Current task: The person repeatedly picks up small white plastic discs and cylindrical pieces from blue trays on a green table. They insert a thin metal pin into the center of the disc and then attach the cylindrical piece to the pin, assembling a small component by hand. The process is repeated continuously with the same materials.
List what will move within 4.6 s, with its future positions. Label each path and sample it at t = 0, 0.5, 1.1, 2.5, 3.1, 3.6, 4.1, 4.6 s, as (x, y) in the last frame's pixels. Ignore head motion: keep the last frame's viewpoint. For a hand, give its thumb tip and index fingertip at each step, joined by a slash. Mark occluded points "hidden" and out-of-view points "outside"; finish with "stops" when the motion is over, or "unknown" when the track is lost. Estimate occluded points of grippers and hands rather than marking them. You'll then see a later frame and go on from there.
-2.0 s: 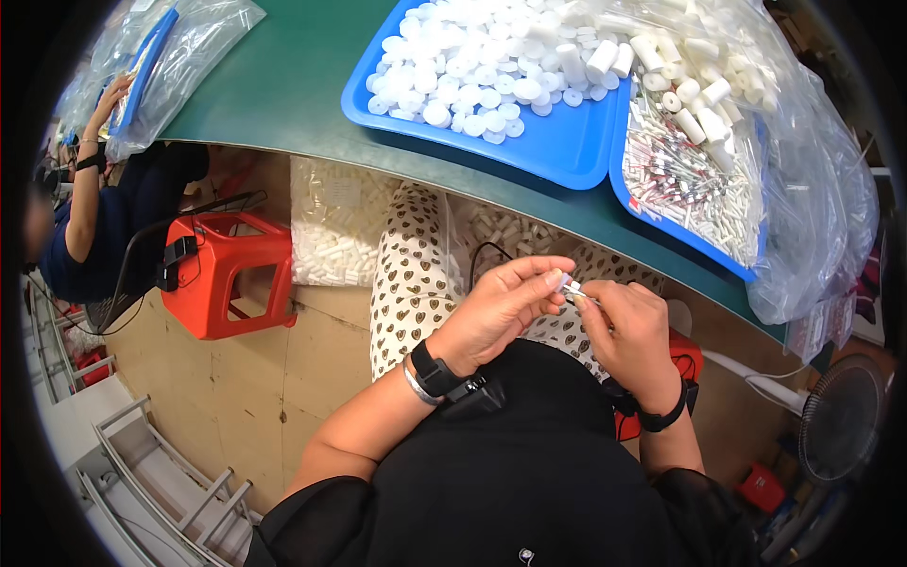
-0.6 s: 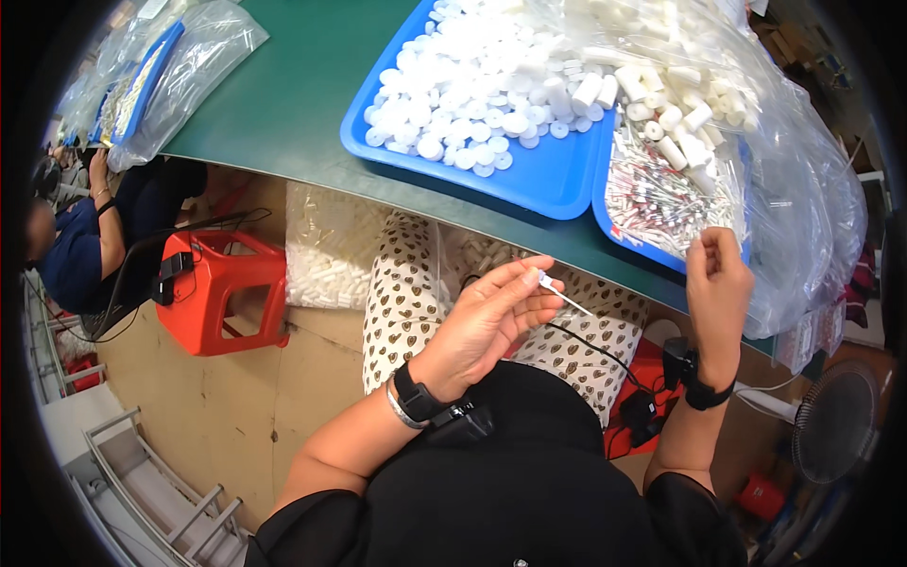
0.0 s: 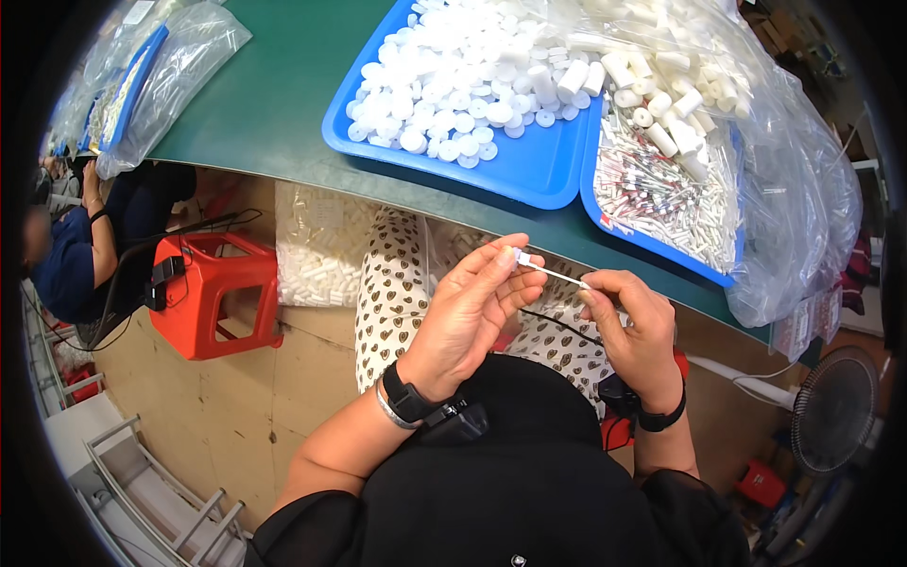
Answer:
white plastic disc: (517, 255) (549, 284) (545, 276) (544, 277) (533, 287) (521, 273) (527, 300) (526, 289)
thin wired pin: (553, 274) (562, 291) (565, 299) hidden hidden (578, 290) hidden hidden
left hand: (500, 253)/(523, 239) (543, 292)/(556, 260) (539, 274)/(559, 260) (535, 273)/(555, 260) (555, 296)/(562, 278) (543, 260)/(558, 270) (559, 304)/(570, 272) (522, 266)/(556, 246)
right hand: (587, 291)/(591, 287) (576, 282)/(562, 289) (682, 153)/(687, 139) (574, 299)/(573, 296) (743, 222)/(758, 220) (604, 309)/(606, 277) (558, 312)/(553, 292) (541, 304)/(549, 276)

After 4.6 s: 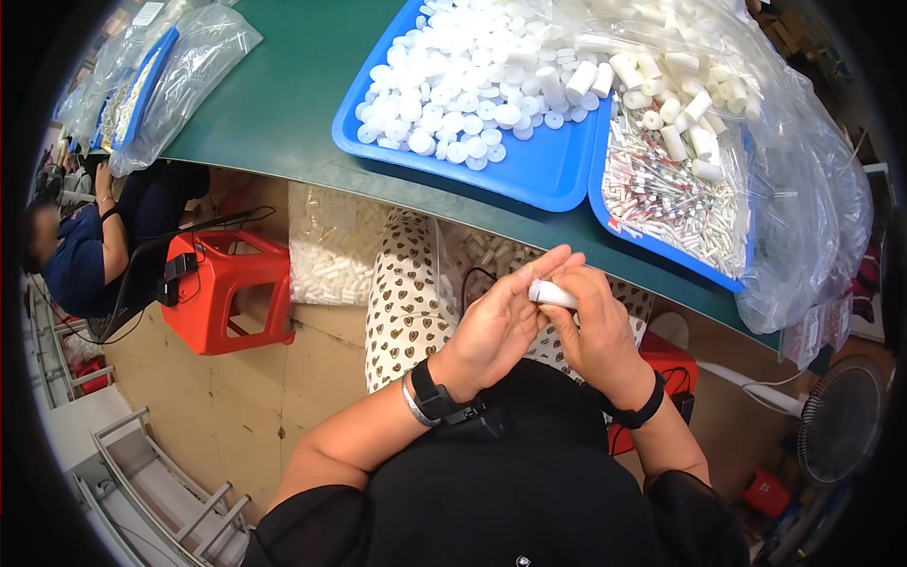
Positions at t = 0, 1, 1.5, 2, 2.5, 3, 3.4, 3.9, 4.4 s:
white plastic cylinder: (556, 295) (523, 292) (517, 292) hidden hidden hidden hidden hidden hidden
white plastic disc: hidden hidden hidden hidden hidden (547, 158) (554, 244) (551, 257) (551, 260)
thin wired pin: hidden hidden hidden hidden (662, 196) (667, 208) (598, 260) (584, 275) (583, 280)
left hand: (530, 268)/(566, 249) (496, 267)/(537, 268) (501, 270)/(537, 281) (505, 214)/(505, 191) (512, 130)/(503, 109) (553, 174)/(539, 146) (543, 247)/(553, 234) (523, 245)/(551, 237) (536, 255)/(555, 243)
right hand: (549, 306)/(557, 279) (529, 291)/(513, 298) (515, 299)/(515, 284) (659, 215)/(665, 198) (667, 201)/(675, 194) (677, 218)/(683, 209) (612, 274)/(616, 258) (600, 288)/(604, 275) (599, 292)/(602, 279)

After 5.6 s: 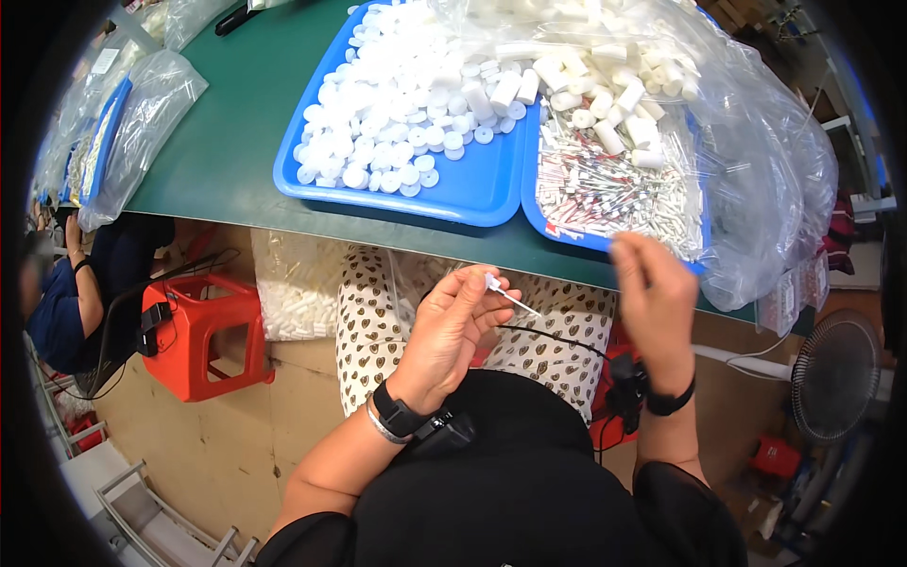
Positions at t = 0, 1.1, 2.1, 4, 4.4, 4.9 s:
white plastic disc: (490, 281) (489, 270) (516, 274) (513, 279) (483, 261) (471, 293)
thin wired pin: (513, 299) (523, 289) (529, 284) (565, 316) (551, 276) hidden
white plastic cylinder: hidden hidden hidden (540, 297) (521, 270) (496, 289)
clear plastic tube: hidden hidden hidden hidden (578, 278) (534, 286)
left hand: (475, 269)/(495, 269) (469, 263)/(493, 261) (505, 275)/(520, 258) (534, 279)/(544, 270) (506, 244)/(524, 258) (501, 289)/(500, 273)
right hand: (617, 251)/(620, 245) (556, 306)/(559, 301) (542, 281)/(527, 291) (693, 182)/(695, 166) (592, 290)/(590, 251) (525, 302)/(532, 273)

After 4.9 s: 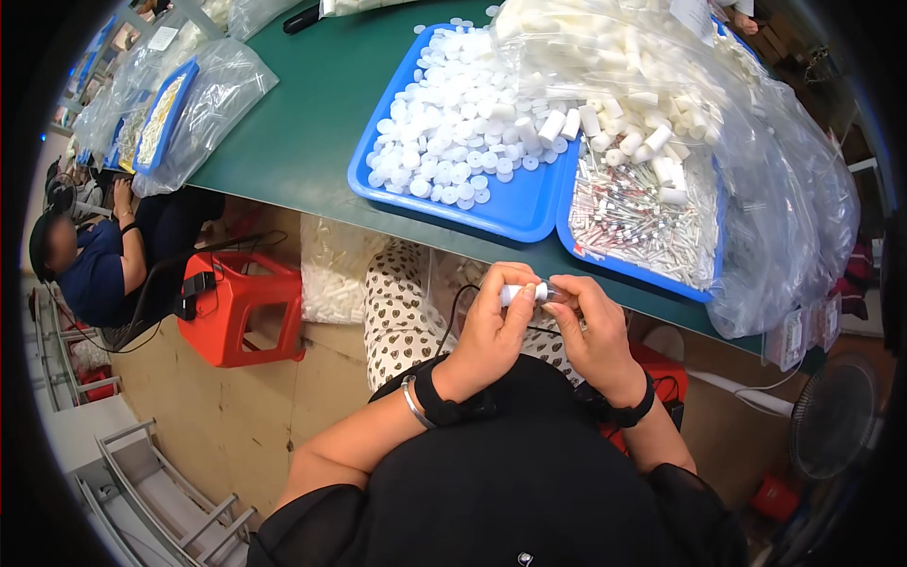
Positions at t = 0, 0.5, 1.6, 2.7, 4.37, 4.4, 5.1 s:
white plastic cylinder: (527, 293) (526, 307) (507, 312) (506, 314) hidden hidden hidden
left hand: (531, 294)/(532, 281) (542, 312)/(557, 271) (495, 288)/(524, 284) (488, 292)/(519, 294) (504, 185)/(506, 163) (503, 184)/(506, 165) (505, 172)/(505, 167)
right hand: (550, 307)/(558, 284) (531, 325)/(531, 304) (504, 322)/(511, 302) (500, 322)/(503, 313) (629, 226)/(627, 223) (629, 227)/(627, 223) (612, 253)/(620, 249)

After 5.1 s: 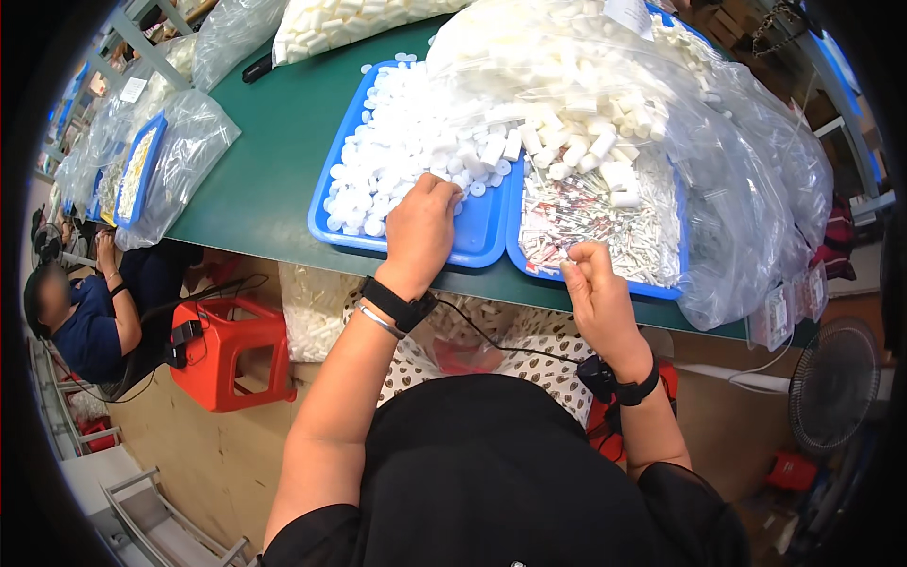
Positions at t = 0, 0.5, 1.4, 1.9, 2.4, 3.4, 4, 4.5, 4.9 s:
white plastic disc: hidden (458, 202) (487, 288) (511, 305) (489, 298) (497, 284) (519, 297) (512, 303) (492, 288)
thin wired pin: (570, 262) (545, 275) (521, 305) (518, 310) (508, 318) (529, 299) (533, 305) (529, 324) (511, 311)
white plastic cylinder: (625, 200) (625, 200) (625, 200) (625, 200) (625, 200) (625, 200) (625, 200) (623, 198) (612, 215)
left hand: (456, 200)/(456, 195) (462, 201)/(464, 191) (468, 280)/(494, 286) (498, 304)/(517, 306) (476, 290)/(499, 297) (484, 279)/(503, 271) (507, 298)/(525, 278) (498, 295)/(522, 289) (479, 280)/(506, 276)
right hand: (567, 266)/(575, 260) (551, 281)/(552, 280) (532, 316)/(537, 319) (522, 315)/(522, 322) (574, 290)/(579, 287) (563, 310)/(565, 305) (543, 314)/(546, 309) (629, 207)/(630, 194) (613, 229)/(615, 220)

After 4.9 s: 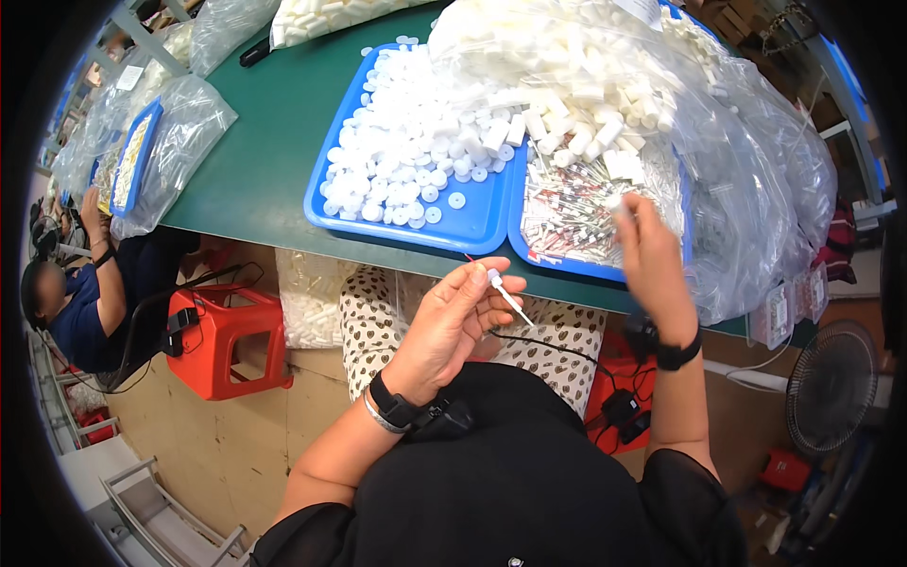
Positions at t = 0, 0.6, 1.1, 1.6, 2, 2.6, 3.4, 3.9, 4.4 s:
white plastic disc: (493, 276) (507, 299) (511, 295) (514, 306) (510, 312) (470, 282) (497, 317) (494, 311) (492, 306)
thin wired pin: (512, 301) (517, 322) (541, 316) (548, 342) (543, 352) (523, 282) hidden hidden hidden
white plastic cylinder: (616, 204) (536, 296) (524, 301) (532, 319) (529, 329) (497, 283) (509, 316) (517, 315) (506, 306)
left hand: (479, 268)/(508, 264) (505, 287)/(518, 290) (501, 283)/(518, 281) (526, 311)/(531, 289) (533, 310)/(540, 311) (487, 268)/(502, 273) (526, 321)/(537, 285) (511, 294)/(538, 272) (487, 283)/(518, 268)
right hand: (618, 219)/(619, 210) (536, 311)/(534, 285) (524, 319)/(542, 313) (559, 300)/(561, 293) (661, 172)/(669, 165) (535, 313)/(541, 287) (525, 324)/(518, 308) (509, 322)/(513, 298) (508, 315)/(509, 294)

